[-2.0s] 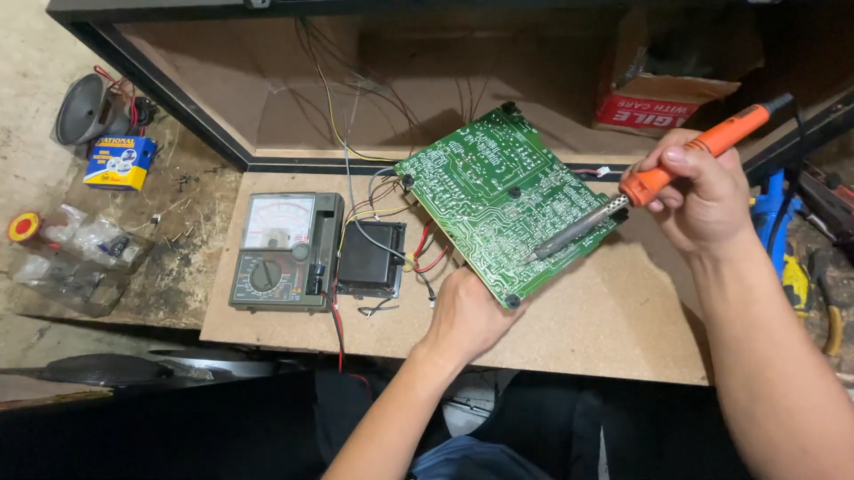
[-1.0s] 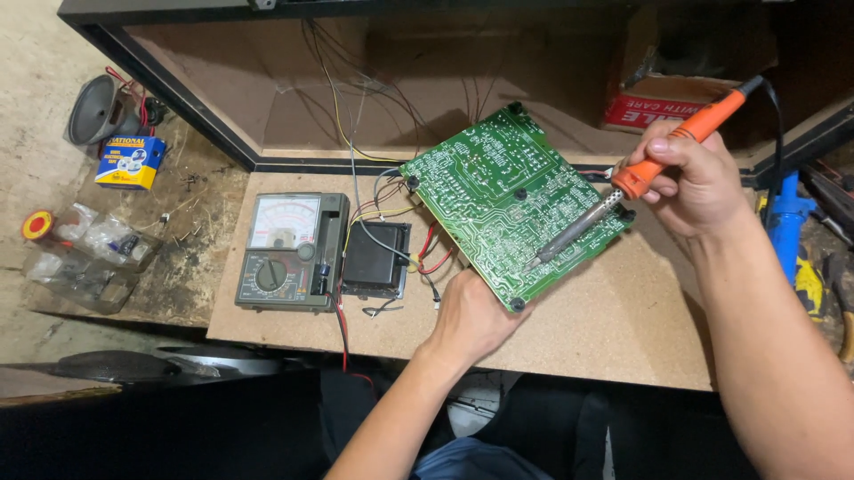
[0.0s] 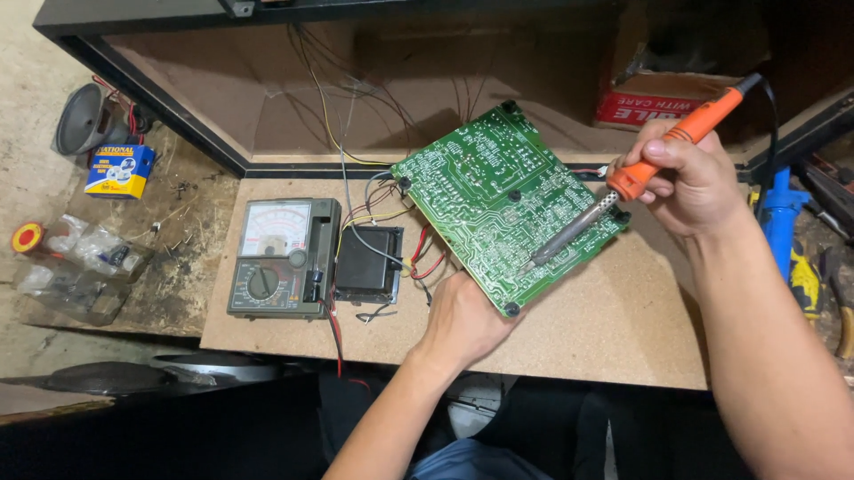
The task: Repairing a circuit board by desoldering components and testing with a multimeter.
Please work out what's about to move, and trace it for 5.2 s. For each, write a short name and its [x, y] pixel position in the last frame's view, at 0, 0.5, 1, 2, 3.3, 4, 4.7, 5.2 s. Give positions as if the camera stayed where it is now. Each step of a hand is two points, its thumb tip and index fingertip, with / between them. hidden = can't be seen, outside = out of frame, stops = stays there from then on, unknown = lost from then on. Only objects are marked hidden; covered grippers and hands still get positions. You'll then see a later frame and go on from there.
orange-handled soldering iron: [632, 179] [636, 187] [614, 211] [600, 200] [641, 184] [630, 181] [628, 183] [632, 189]
right hand: [646, 150]/[636, 162] [655, 154]/[642, 165] [635, 180]/[620, 187] [615, 172]/[608, 177] [662, 150]/[649, 161] [648, 151]/[637, 161] [646, 157]/[633, 163] [652, 168]/[638, 171]

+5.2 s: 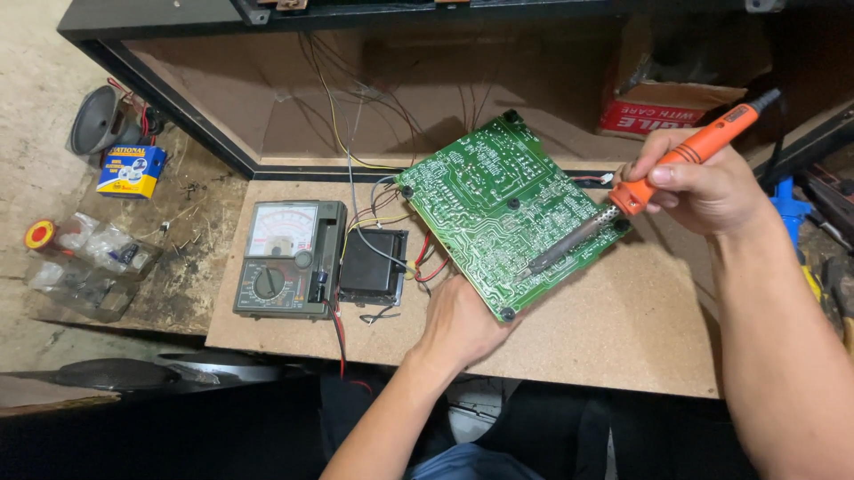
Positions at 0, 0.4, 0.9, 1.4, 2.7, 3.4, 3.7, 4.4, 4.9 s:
orange-handled soldering iron: [632, 196] [636, 197] [644, 196] [578, 209] [635, 420] [618, 431] [622, 430] [628, 430] [644, 431]
green circuit board: [511, 215] [512, 214] [511, 213] [505, 210] [512, 195] [514, 195] stops
left hand: [533, 296]/[501, 297] [527, 296]/[494, 308] [532, 301]/[501, 304] [545, 295]/[520, 298] [554, 283]/[529, 306] [551, 288]/[526, 309] [540, 286]/[526, 305] stops
right hand: [652, 176]/[639, 178] [657, 175]/[645, 177] [670, 233]/[664, 208] [566, 276]/[574, 225] [642, 464]/[645, 426] [619, 472]/[616, 439] [622, 468]/[621, 438] [630, 468]/[631, 442] [643, 470]/[637, 437]

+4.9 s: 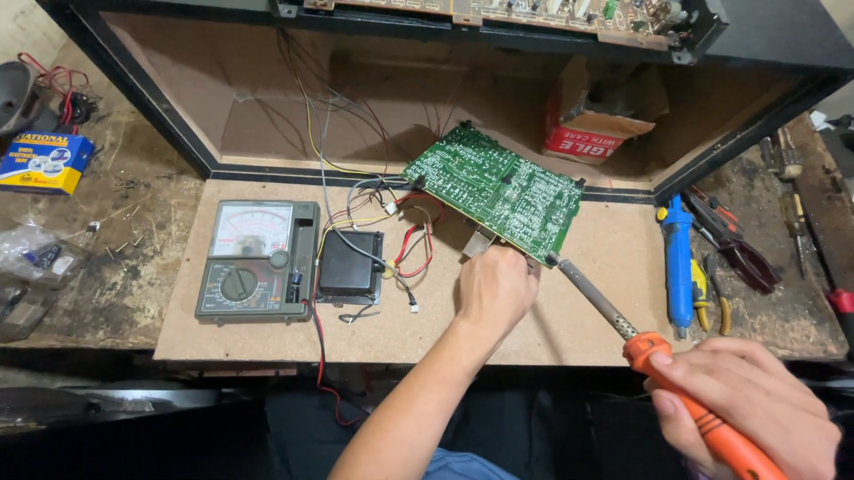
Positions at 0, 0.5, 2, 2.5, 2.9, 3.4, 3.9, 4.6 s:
orange-handled soldering iron: [649, 353] [642, 343] [582, 205] [589, 181] [608, 178] [733, 229] [721, 250] [699, 261]
green circuit board: [496, 191] [496, 190] [505, 182] [507, 171] [513, 167] [509, 168] [511, 165] [515, 163]
finned aluminium heatsink: hidden hidden [542, 247] [550, 234] stops
left hand: [513, 273]/[509, 287] [516, 274]/[512, 287] [536, 266]/[523, 259] [565, 232]/[547, 201] [574, 225]/[544, 194] [573, 229]/[531, 202] [570, 222]/[533, 194] [570, 228]/[536, 197]
right hand: [651, 384]/[645, 359] [647, 373]/[649, 349] [568, 243]/[568, 221] [577, 221]/[576, 197] [590, 216]/[595, 191] [743, 281]/[740, 241] [754, 295]/[731, 251] [728, 295]/[708, 261]

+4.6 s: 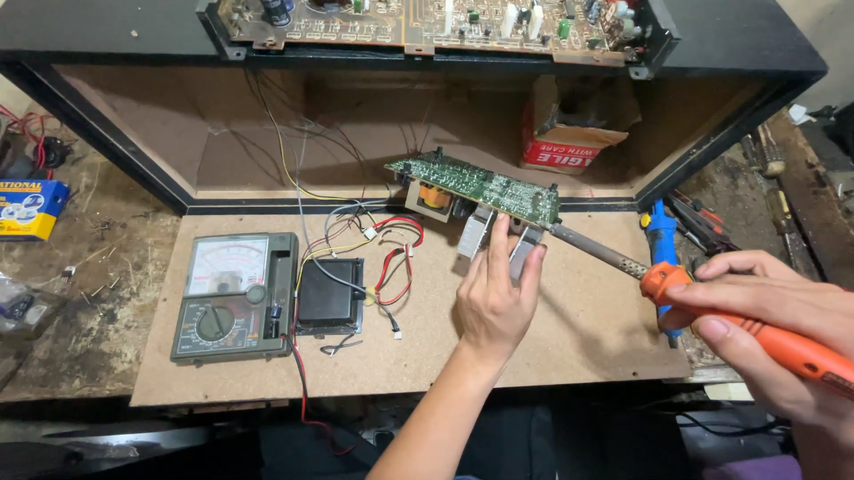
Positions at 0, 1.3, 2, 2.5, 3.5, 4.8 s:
orange-handled soldering iron: [666, 284] [671, 289] [735, 293] [771, 365] [711, 358] outside
green circuit board: [478, 188] [479, 188] [477, 195] [471, 234] stops
finned aluminium heatsink: [523, 253] [523, 255] [516, 261] [475, 367] [465, 393] [316, 276]
blue desoldering pump: [663, 253] [663, 253] [663, 253] [663, 253] [663, 253] [615, 364]
left hand: [541, 249]/[503, 221] [544, 253]/[506, 220] [531, 267]/[487, 227] [474, 360]/[452, 308] [436, 370]/[431, 343] [642, 402]/[615, 379]
right hand: [697, 319]/[675, 283] [704, 323]/[680, 287] [783, 341]/[743, 300] [788, 372]/[766, 356] [737, 388]/[725, 357] [702, 478]/outside

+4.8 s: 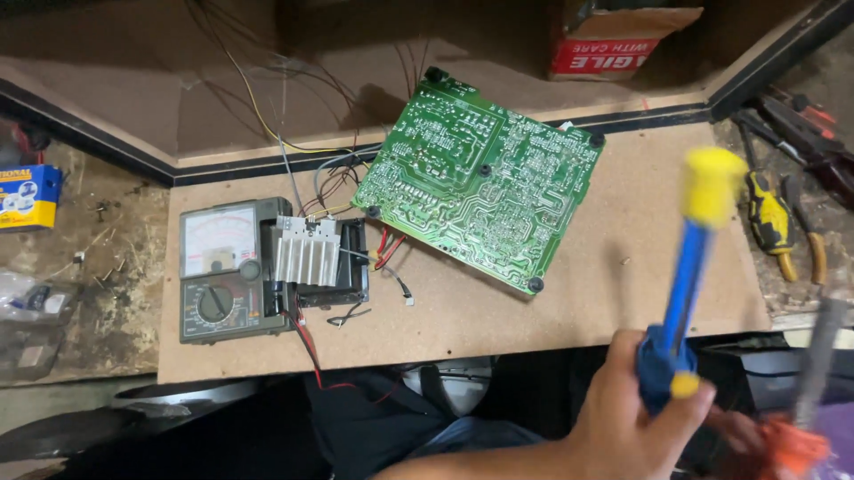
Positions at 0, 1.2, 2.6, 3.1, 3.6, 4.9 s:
orange-handled soldering iron: [794, 447] [681, 420] [755, 401] [761, 405] [765, 408] [702, 305]
blue desoldering pump: [667, 353] [438, 344] [295, 267] [344, 285] [305, 289] [318, 257]
left hand: [704, 395]/[668, 357] [425, 410]/[478, 324] [238, 333]/[285, 208] [323, 351]/[346, 212] [285, 342]/[302, 215] [298, 299]/[322, 170]
right hand: [774, 421]/[759, 428] [702, 425]/[671, 430] [831, 464]/[795, 406] unknown

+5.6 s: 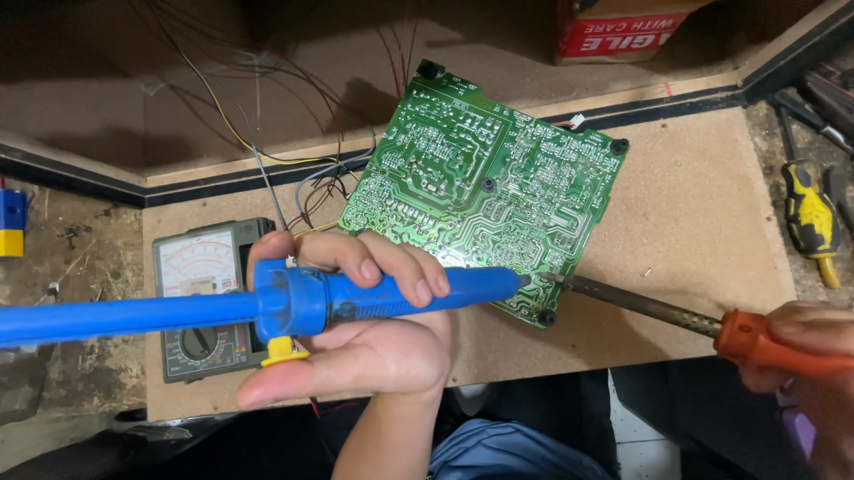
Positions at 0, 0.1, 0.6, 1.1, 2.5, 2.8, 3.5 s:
orange-handled soldering iron: [743, 337] [745, 339] [746, 342] [836, 352] outside [839, 346] [754, 395]
blue desoldering pump: [296, 301] [301, 299] [328, 304] [277, 403] [790, 165] stops
left hand: [257, 407]/[281, 233] [263, 404]/[292, 232] [303, 382]/[327, 236] [284, 456]/[277, 343] [465, 397]/[466, 382] [474, 330]/[469, 320] [473, 327]/[471, 319]
right hand: [833, 370]/[777, 327] [835, 360]/[773, 326] [834, 375]/[774, 330] [838, 353]/[809, 363] [836, 290]/[852, 318] unknown

